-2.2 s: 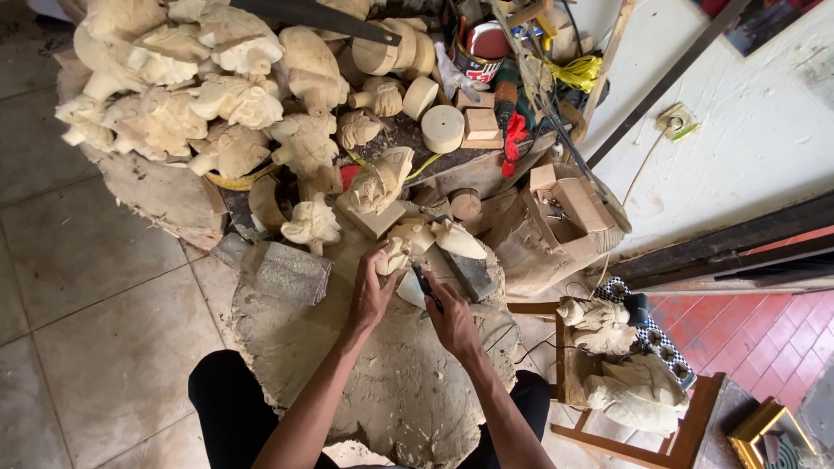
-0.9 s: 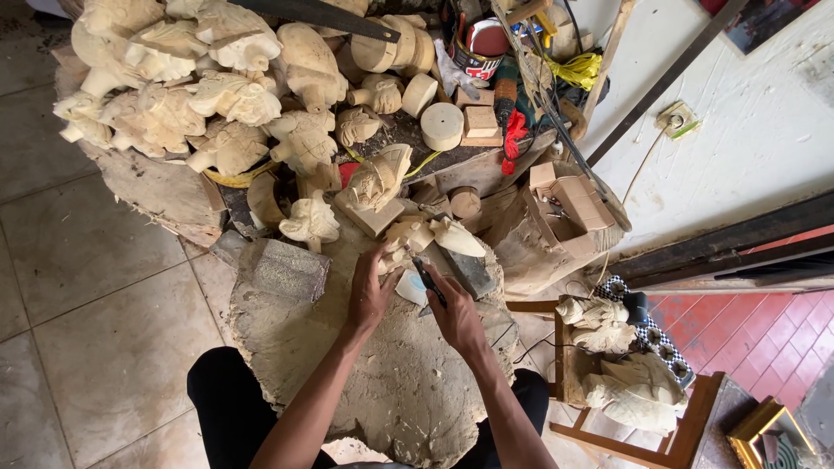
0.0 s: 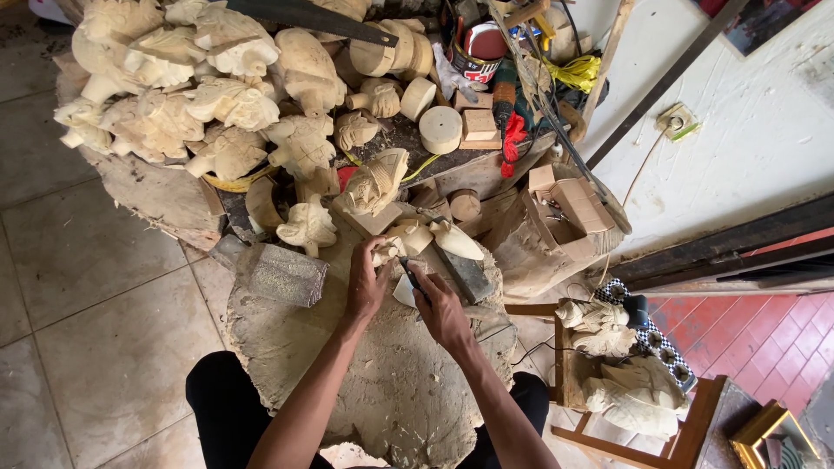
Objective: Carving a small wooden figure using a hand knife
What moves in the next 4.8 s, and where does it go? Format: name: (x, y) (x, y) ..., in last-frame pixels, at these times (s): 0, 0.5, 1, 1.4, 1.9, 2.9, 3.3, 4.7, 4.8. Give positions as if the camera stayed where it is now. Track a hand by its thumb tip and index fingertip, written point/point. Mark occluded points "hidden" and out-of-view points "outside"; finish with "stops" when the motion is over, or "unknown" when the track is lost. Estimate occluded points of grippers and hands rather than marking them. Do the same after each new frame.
right hand: (415, 296)/(408, 268) (419, 284)/(415, 254) (419, 283)/(414, 260) (418, 284)/(410, 261) (417, 285)/(409, 261) (419, 283)/(410, 259) (418, 283)/(408, 259) (413, 275)/(406, 246) (412, 277)/(403, 249)

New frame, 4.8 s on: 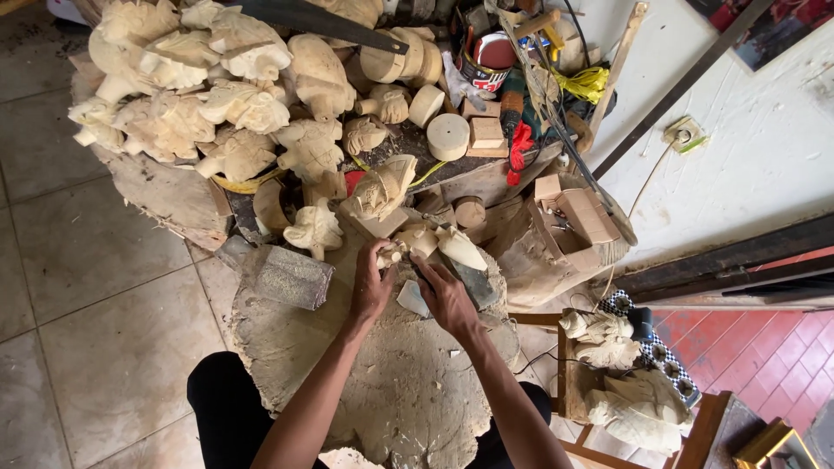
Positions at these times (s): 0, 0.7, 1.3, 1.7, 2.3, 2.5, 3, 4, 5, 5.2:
left hand: (396, 265)/(390, 244) (395, 266)/(385, 242) (395, 267)/(385, 243) (395, 267)/(385, 243) (395, 267)/(385, 243) (394, 268)/(385, 244) (396, 270)/(391, 248) (396, 267)/(383, 246) (389, 260)/(369, 243) (390, 261)/(380, 239)

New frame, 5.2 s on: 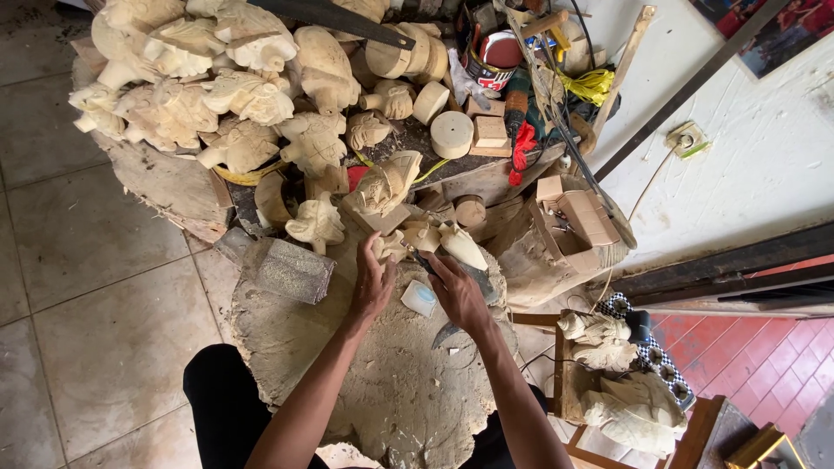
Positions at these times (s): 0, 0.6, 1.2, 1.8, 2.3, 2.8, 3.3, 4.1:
left hand: (392, 257)/(382, 234) (403, 266)/(383, 230) stops

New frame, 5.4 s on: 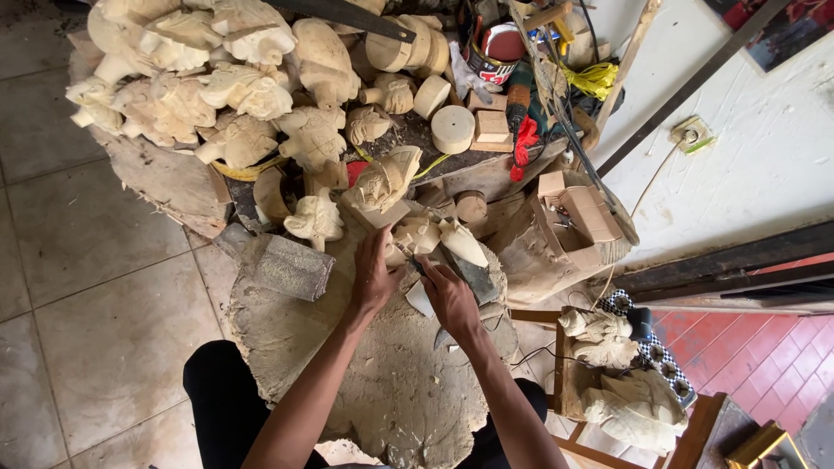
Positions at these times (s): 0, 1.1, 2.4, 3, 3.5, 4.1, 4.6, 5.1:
black-handled carving knife: (418, 266) (418, 266) (423, 265) (445, 252) (440, 256) (433, 253) (440, 254) (447, 268)
left hand: (404, 271)/(394, 226) (409, 271)/(395, 231) (416, 270)/(391, 232) (408, 263)/(390, 234) (403, 261)/(388, 235) (402, 259)/(388, 233) (402, 260)/(389, 233) (383, 254)/(393, 248)
right hand: (421, 278)/(415, 256) (423, 281)/(418, 259) (422, 278)/(418, 251) (442, 274)/(452, 243) (440, 289)/(449, 232) (442, 284)/(439, 241) (438, 290)/(436, 255) (416, 307)/(411, 293)

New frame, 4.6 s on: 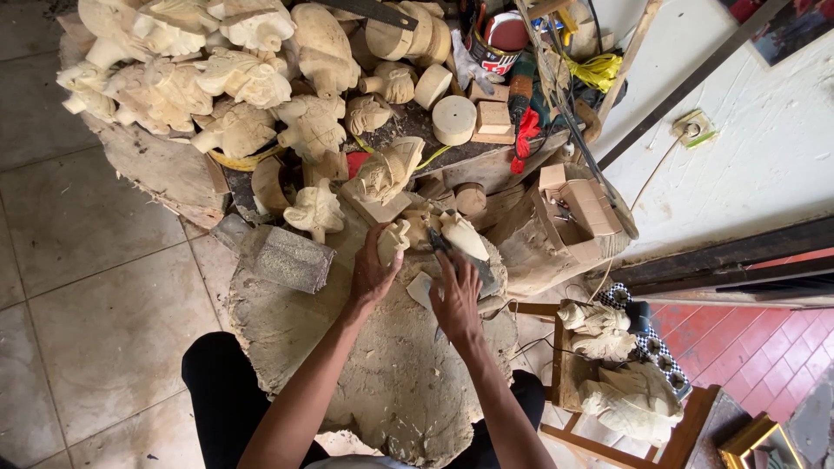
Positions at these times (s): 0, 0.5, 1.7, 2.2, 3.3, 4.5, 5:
small pale wooden figure: (392, 241) (399, 259) (410, 270) (407, 257) (411, 264) (401, 267) (398, 265)
black-handled carving knife: (442, 249) (449, 264) stops
left hand: (403, 255)/(390, 227) (384, 248)/(394, 243) (419, 288)/(414, 246) (414, 255)/(411, 229) (411, 260)/(417, 239) (401, 259)/(402, 234) (397, 259)/(399, 239)
right hand: (439, 285)/(438, 250) (417, 302)/(412, 288) (425, 275)/(418, 256) (422, 277)/(413, 265) (425, 281)/(415, 264) (415, 279)/(404, 266) (413, 277)/(403, 260)

